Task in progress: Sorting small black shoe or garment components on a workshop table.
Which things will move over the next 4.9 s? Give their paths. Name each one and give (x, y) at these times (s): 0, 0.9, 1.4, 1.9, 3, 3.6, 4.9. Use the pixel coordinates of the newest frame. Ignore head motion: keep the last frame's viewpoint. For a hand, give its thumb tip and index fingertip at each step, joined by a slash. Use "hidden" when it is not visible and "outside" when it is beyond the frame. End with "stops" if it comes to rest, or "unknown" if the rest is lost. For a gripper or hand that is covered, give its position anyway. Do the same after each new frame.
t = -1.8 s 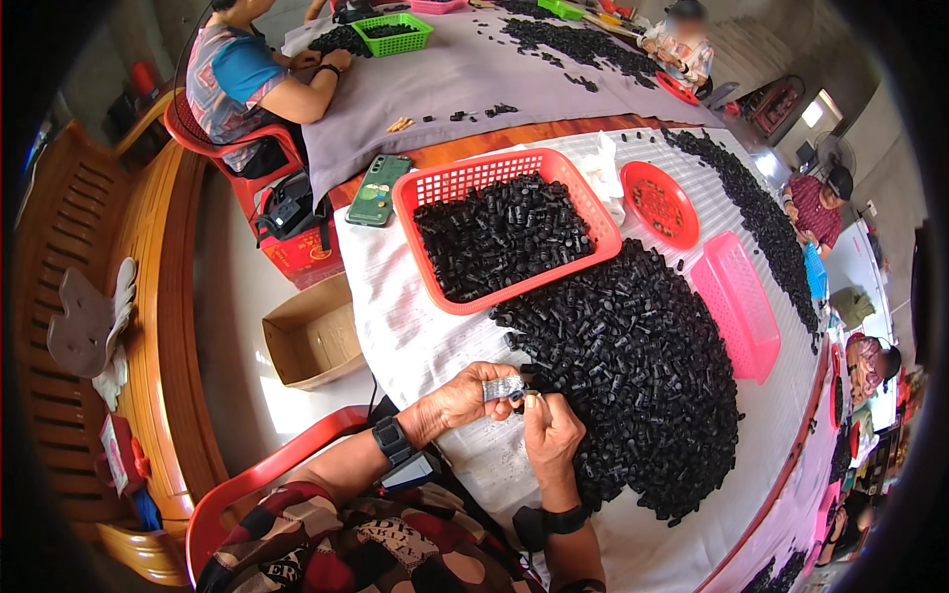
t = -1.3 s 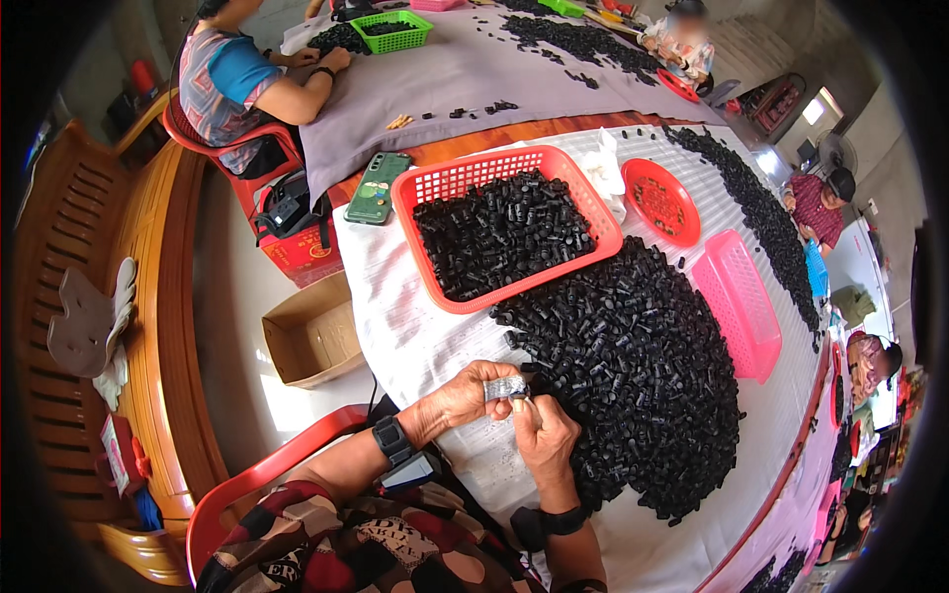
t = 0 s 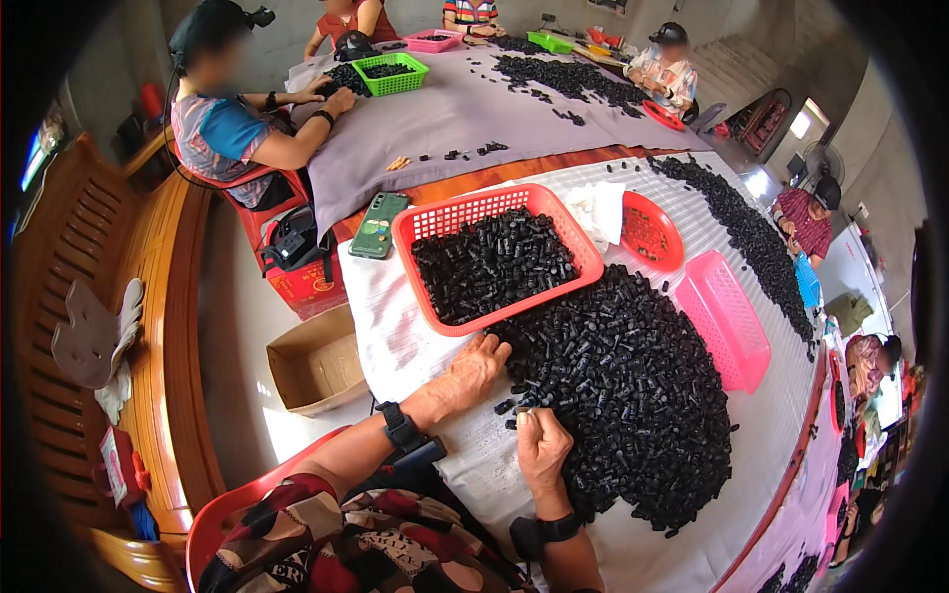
left hand: (485, 373)/(503, 353) (490, 411)/(513, 397) (496, 407)/(513, 403) (495, 400)/(517, 400) (497, 392)/(513, 406) stops

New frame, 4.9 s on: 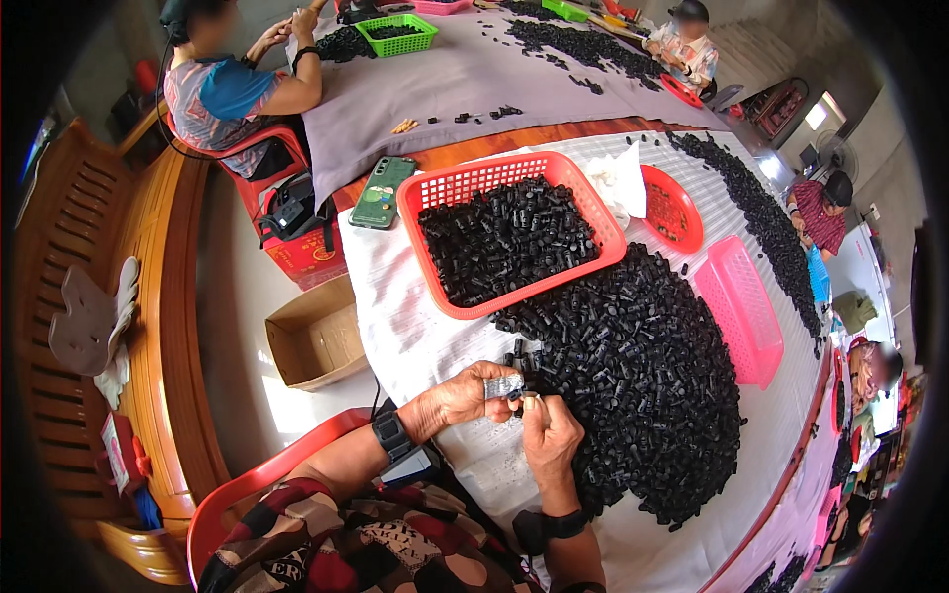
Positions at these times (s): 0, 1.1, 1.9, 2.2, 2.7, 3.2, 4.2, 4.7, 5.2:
left hand: (514, 382)/(520, 399) (517, 388)/(520, 397) (519, 390)/(519, 397) (517, 382)/(521, 397) (518, 382)/(521, 395) (511, 382)/(520, 398) (498, 377)/(506, 355) (503, 371)/(527, 372) (505, 395)/(532, 382)

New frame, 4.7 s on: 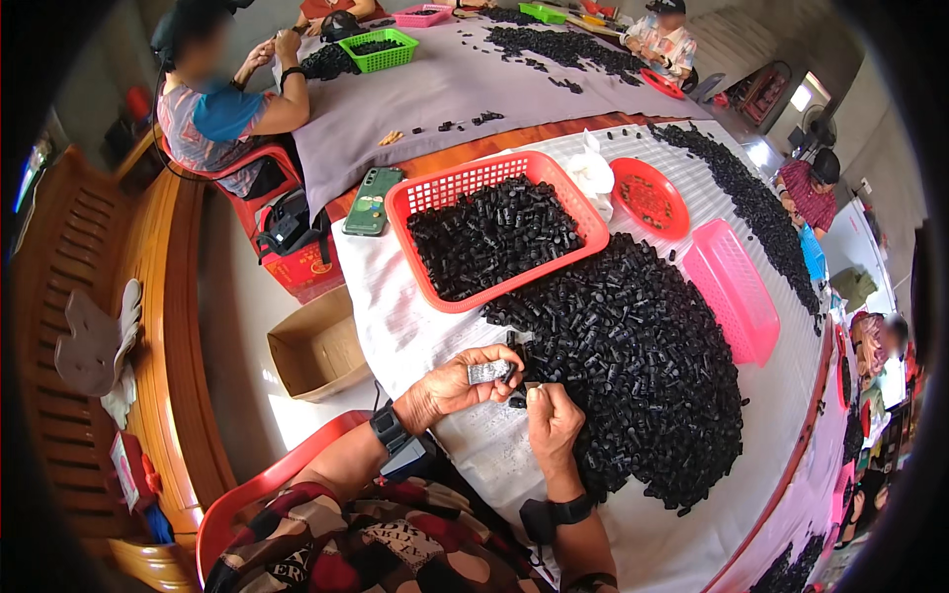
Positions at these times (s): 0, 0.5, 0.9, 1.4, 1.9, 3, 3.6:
small black plastic component: (509, 372) (514, 383) (514, 385) (515, 388) (520, 388) (514, 385) (512, 386)
left hand: (496, 363)/(520, 364) (501, 388)/(526, 373) stops

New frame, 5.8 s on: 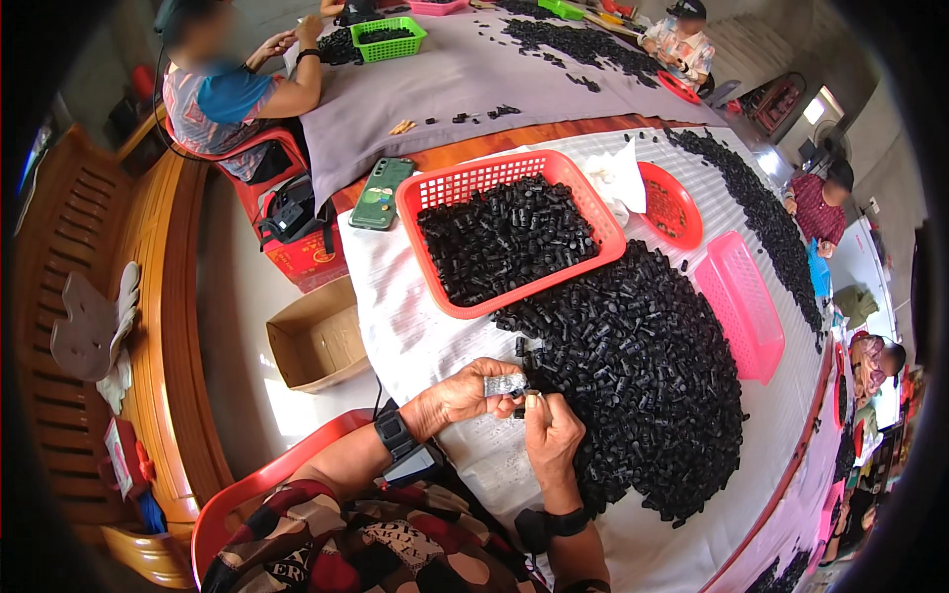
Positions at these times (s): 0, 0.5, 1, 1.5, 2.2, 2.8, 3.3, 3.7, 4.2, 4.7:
small black plastic component: (519, 391) (519, 392) (519, 391) (519, 391) (518, 392) (517, 390) (520, 389) (515, 388) (504, 375) hidden
left hand: (514, 383)/(526, 386) (513, 394)/(526, 388) (514, 379)/(525, 382) (517, 381)/(527, 387) (516, 386)/(526, 388) (514, 377)/(523, 385) (516, 377)/(526, 387) (505, 379)/(519, 383) (492, 366)/(505, 365) (480, 238)/(479, 217)

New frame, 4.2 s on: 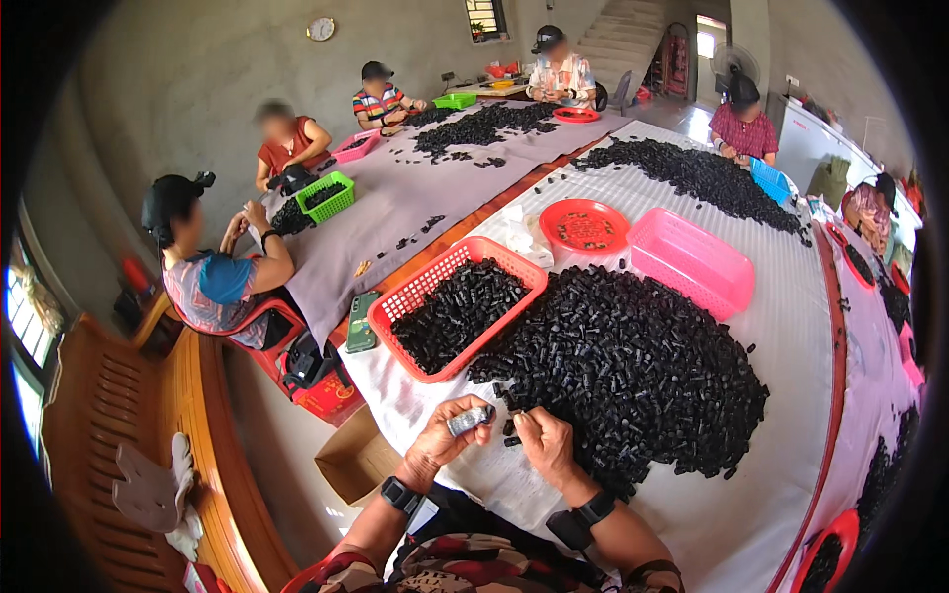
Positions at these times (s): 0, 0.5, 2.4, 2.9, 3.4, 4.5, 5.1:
left hand: (473, 410)/(487, 407) (428, 324)/(423, 310) unknown

